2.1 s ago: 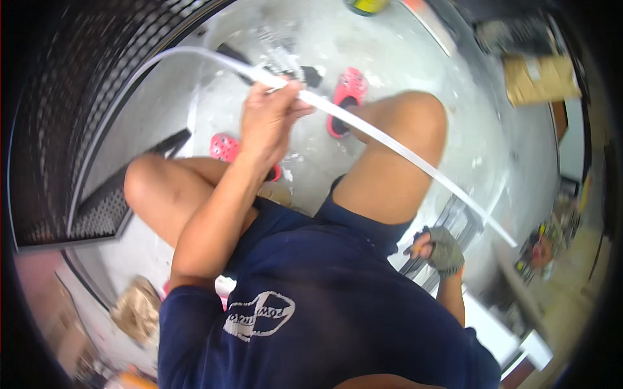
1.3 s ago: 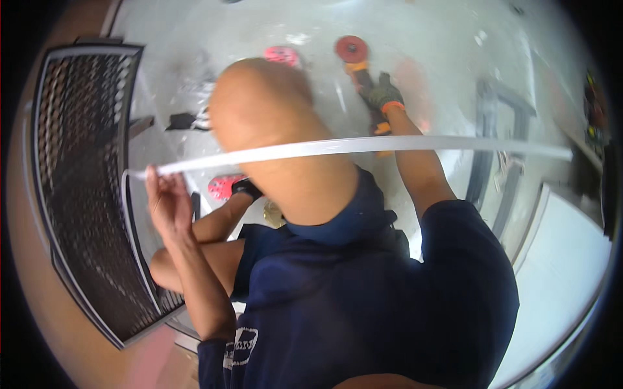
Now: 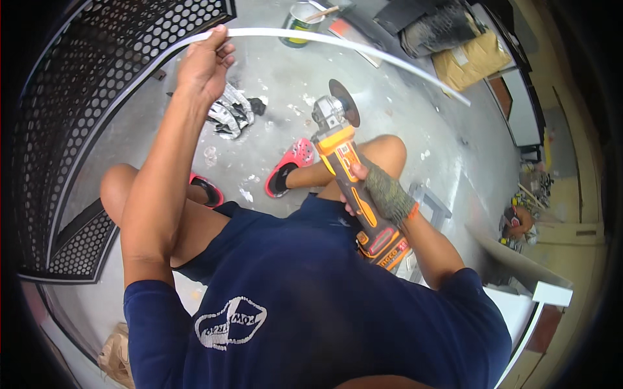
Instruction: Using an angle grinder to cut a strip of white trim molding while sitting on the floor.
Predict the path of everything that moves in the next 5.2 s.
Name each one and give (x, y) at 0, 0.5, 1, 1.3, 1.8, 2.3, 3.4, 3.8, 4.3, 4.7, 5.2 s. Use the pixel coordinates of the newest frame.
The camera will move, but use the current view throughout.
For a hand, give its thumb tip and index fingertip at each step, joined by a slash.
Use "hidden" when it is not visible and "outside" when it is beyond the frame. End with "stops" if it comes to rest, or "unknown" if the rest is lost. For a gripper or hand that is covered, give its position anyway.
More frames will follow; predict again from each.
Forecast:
long white trim strip: (229, 32) (166, 49) (151, 69) (155, 64) (156, 72) (164, 70) (174, 79) (174, 70) (180, 13) (190, 10) (200, 40)
orange cordless angle grinder: (354, 185) (317, 161) (315, 142) (304, 137) (314, 140) (320, 140) (308, 146) (304, 149) (306, 152) (354, 141) (350, 120)
left hand: (222, 27)/(224, 28) (192, 40)/(195, 41) (193, 60)/(195, 61) (187, 57)/(191, 59) (197, 69)/(203, 74) (205, 71)/(209, 72) (218, 89)/(221, 90) (217, 74)/(220, 76) (210, 8)/(212, 13) (213, 3)/(218, 7) (227, 34)/(231, 38)
right hand: (356, 162)/(342, 176) (284, 158)/(308, 141) (286, 111)/(278, 121) (290, 104)/(276, 118) (306, 100)/(275, 114) (314, 99)/(282, 115) (298, 103)/(266, 124) (296, 102)/(265, 126) (290, 127)/(285, 135) (360, 118)/(335, 123) (331, 113)/(340, 81)

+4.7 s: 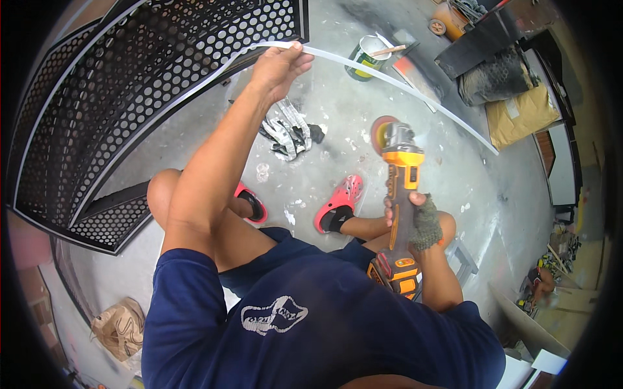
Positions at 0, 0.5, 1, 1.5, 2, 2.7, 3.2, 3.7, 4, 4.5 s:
long white trim strip: (274, 44) (280, 76) (252, 91) (263, 94) (261, 96) stops
orange cordless angle grinder: (401, 202) (407, 189) (331, 162) (334, 162) (332, 165) (327, 164) stops
left hand: (299, 43)/(302, 47) (307, 77)/(310, 80) (283, 99)/(305, 91) (298, 107)/(308, 96) (297, 95)/(310, 92) (293, 97)/(305, 89) (293, 98)/(301, 91) stops
right hand: (414, 193)/(391, 187) (394, 190)/(405, 158) (320, 174)/(344, 124) (324, 175)/(345, 130) (320, 177)/(342, 132) (315, 178)/(337, 133) stops

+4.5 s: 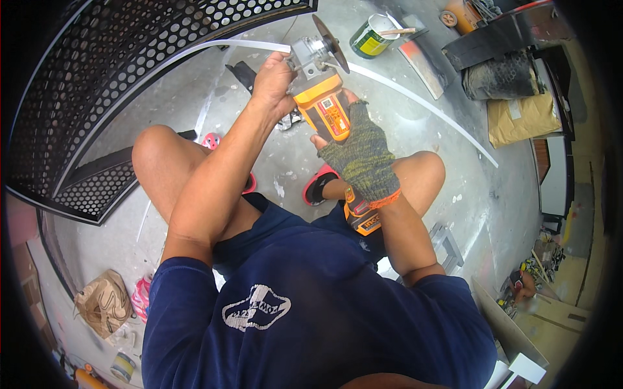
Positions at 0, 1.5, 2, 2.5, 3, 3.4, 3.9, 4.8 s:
long white trim strip: (261, 45) (260, 46) (261, 45) (260, 46) (185, 51) (185, 52) (185, 52) (205, 43)
orange cordless angle grinder: (332, 124) (331, 128) (332, 127) (332, 128) (332, 128) (333, 128) (332, 128) (447, 118)
left hand: (296, 53)/(306, 46) (297, 51)/(305, 45) (295, 53)/(304, 46) (298, 55)/(307, 46) (303, 61)/(306, 50) (301, 58)/(307, 49) (302, 58)/(309, 48) (314, 56)/(314, 59)
right hand: (317, 139)/(347, 91) (317, 141)/(347, 94) (316, 142)/(349, 92) (317, 142)/(349, 94) (317, 142)/(349, 94) (317, 142)/(350, 94) (317, 143)/(349, 95) (459, 99)/(440, 84)

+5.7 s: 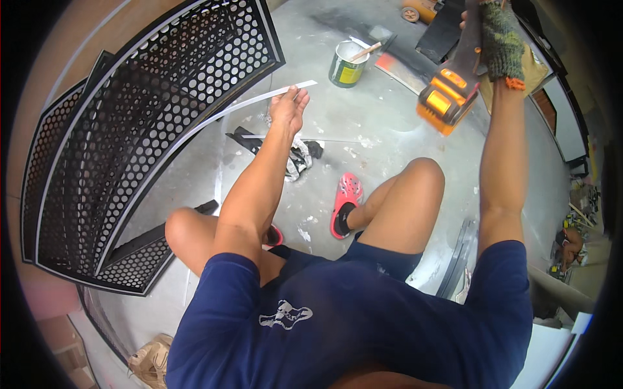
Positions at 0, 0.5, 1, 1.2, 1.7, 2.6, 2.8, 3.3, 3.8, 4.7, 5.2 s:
long white trim strip: (214, 118) (233, 80) (248, 76) (249, 75) (212, 100) (206, 104) (225, 91) (231, 86) (228, 94) (222, 93) (226, 74)
orange cordless angle grinder: (467, 53) (409, 86) (394, 128) (392, 134) (399, 138) (377, 138) (386, 137) stops
left hand: (292, 87)/(291, 87) (281, 55)/(281, 56) (284, 52)/(287, 52) (284, 51)/(288, 52) (273, 52)/(278, 54) (271, 56)/(274, 57) (269, 55)/(270, 56) (271, 54)/(272, 55) (269, 62)/(272, 62) (284, 74)/(264, 71) (247, 67)/(227, 69)
right hand: outside/(473, 14) (392, 58)/(403, 53) (384, 100)/(395, 92) (384, 106)/(394, 97) (379, 115)/(384, 109) (374, 118)/(379, 106) (368, 108)/(379, 93) (372, 115)/(383, 101) (380, 123)/(388, 109) (364, 91)/(367, 91) (361, 96)/(366, 92)

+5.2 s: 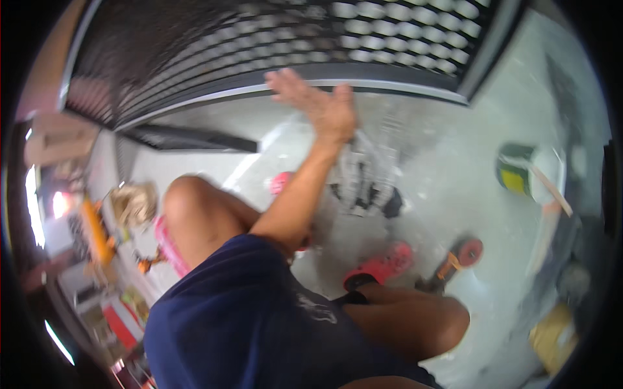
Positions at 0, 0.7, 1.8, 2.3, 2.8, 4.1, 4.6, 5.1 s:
long white trim strip: (268, 88) (368, 121) (335, 128) (302, 134) (283, 123) (334, 89) (373, 119) (310, 136)
orange cordless angle grinder: (446, 272) (461, 250) (465, 216) (530, 253) (542, 279) (525, 241) (488, 238) (459, 250)
left hand: (343, 83)/(280, 72) (450, 123)/(443, 123) (444, 122)/(435, 117) (433, 139)/(429, 131) (419, 133)/(416, 128) (436, 113)/(437, 114) (423, 149)/(425, 153) (390, 191)/(393, 192)
right hand: (448, 271)/(457, 272) (449, 258)/(461, 254) (453, 249)/(476, 234) (511, 284)/(521, 273) (525, 318)/(525, 294) (568, 235)/(539, 216) (512, 219)/(488, 203) (481, 255)/(448, 238)

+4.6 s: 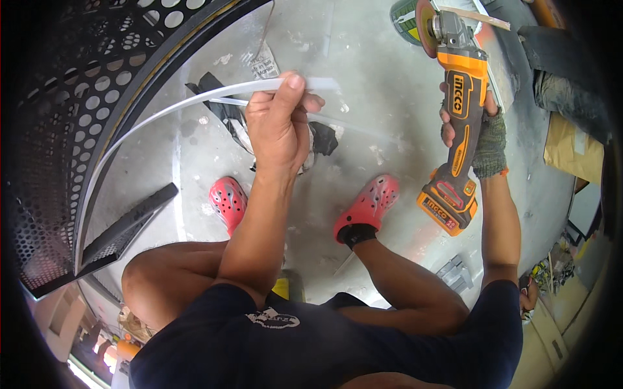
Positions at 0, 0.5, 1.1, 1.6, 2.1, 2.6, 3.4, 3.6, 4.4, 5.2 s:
long white trim strip: (175, 107) (130, 186) (139, 388) (141, 382) (138, 381) (140, 384) (140, 383) (141, 383) hidden (141, 382)
orange cordless angle grinder: (462, 119) (431, 201) outside outside stops
left hand: (286, 79)/(296, 81) (274, 177)/(283, 171) outside outside outside stops
right hand: (489, 89)/(441, 86) (477, 169)/(415, 169) outside outside outside outside outside outside outside outside

